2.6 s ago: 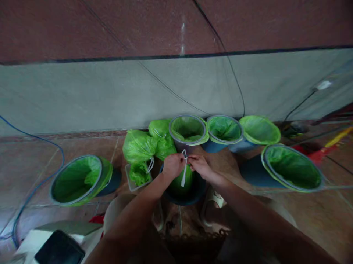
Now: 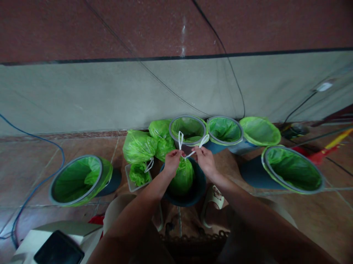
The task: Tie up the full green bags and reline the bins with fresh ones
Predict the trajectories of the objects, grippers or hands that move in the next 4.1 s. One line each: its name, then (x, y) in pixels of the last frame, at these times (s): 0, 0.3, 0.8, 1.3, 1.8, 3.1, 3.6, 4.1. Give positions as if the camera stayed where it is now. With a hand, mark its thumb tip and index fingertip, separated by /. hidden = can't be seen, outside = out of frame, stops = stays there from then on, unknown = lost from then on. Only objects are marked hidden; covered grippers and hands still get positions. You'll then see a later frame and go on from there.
full green bag with white drawstring: (182, 177) (182, 180) (181, 178) (183, 179) (183, 181) (184, 188) (184, 179) (190, 186)
left hand: (183, 150)/(185, 155) (191, 161)/(188, 165) (188, 156)/(188, 159) (186, 160)/(189, 158) (188, 158)/(188, 154) (186, 179)/(185, 177) (184, 168)/(183, 159) (180, 154)/(180, 158)
right hand: (196, 147)/(192, 152) (185, 155)/(182, 158) (187, 155)/(186, 155) (188, 160)/(186, 159) (187, 158)/(187, 160) (187, 182)/(182, 172) (185, 155)/(185, 158) (181, 171)/(178, 151)

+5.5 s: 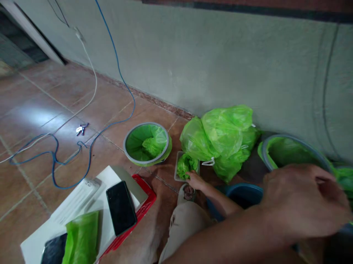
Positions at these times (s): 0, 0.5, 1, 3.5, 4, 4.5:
empty green bin liner: (187, 166) (186, 167) (243, 163) (303, 240) outside (250, 215)
crumpled green bin liner: hidden hidden (205, 188) (187, 164) stops
left hand: (337, 193)/(348, 185) (334, 184)/(348, 176) (265, 206)/(255, 150) (232, 172)/(230, 169) outside unknown

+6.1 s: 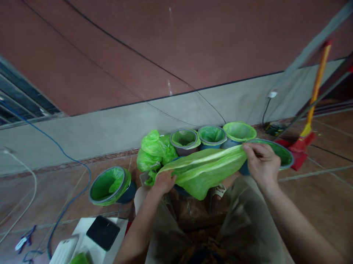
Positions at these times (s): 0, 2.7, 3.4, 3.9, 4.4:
empty green bin liner: (203, 171) (161, 201) (171, 191) (181, 176) (186, 172)
left hand: (174, 175)/(174, 174) (144, 197)/(143, 191) (136, 179)/(131, 175) (141, 169)/(142, 161) (146, 168)/(148, 165)

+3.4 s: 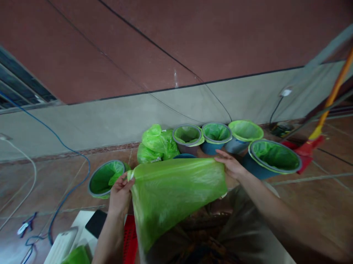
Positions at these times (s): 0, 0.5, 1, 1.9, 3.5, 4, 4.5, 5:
empty green bin liner: (174, 192) (186, 178) (191, 173) (173, 172) (192, 172) (194, 174) (191, 172) (192, 172)
left hand: (137, 179)/(132, 173) (144, 169)/(144, 159) (148, 167)/(151, 163) (138, 163)/(137, 165) (179, 167)/(181, 164) (187, 168)/(190, 169) unknown
right hand: (214, 159)/(214, 150) (235, 167)/(227, 151) (241, 161)/(236, 159) (207, 154)/(208, 153) (203, 163)/(202, 164) (196, 168)/(192, 160) (205, 155)/(204, 156) (200, 156)/(197, 157)

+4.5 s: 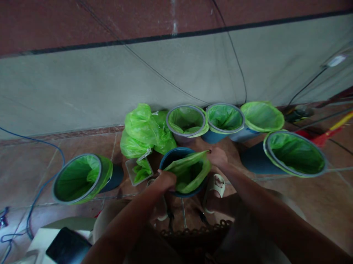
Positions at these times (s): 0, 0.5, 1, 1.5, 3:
right hand: (209, 152)/(207, 152) (203, 154)/(198, 154) (204, 153)/(200, 154) (200, 161)/(192, 149) (198, 154)/(193, 148)

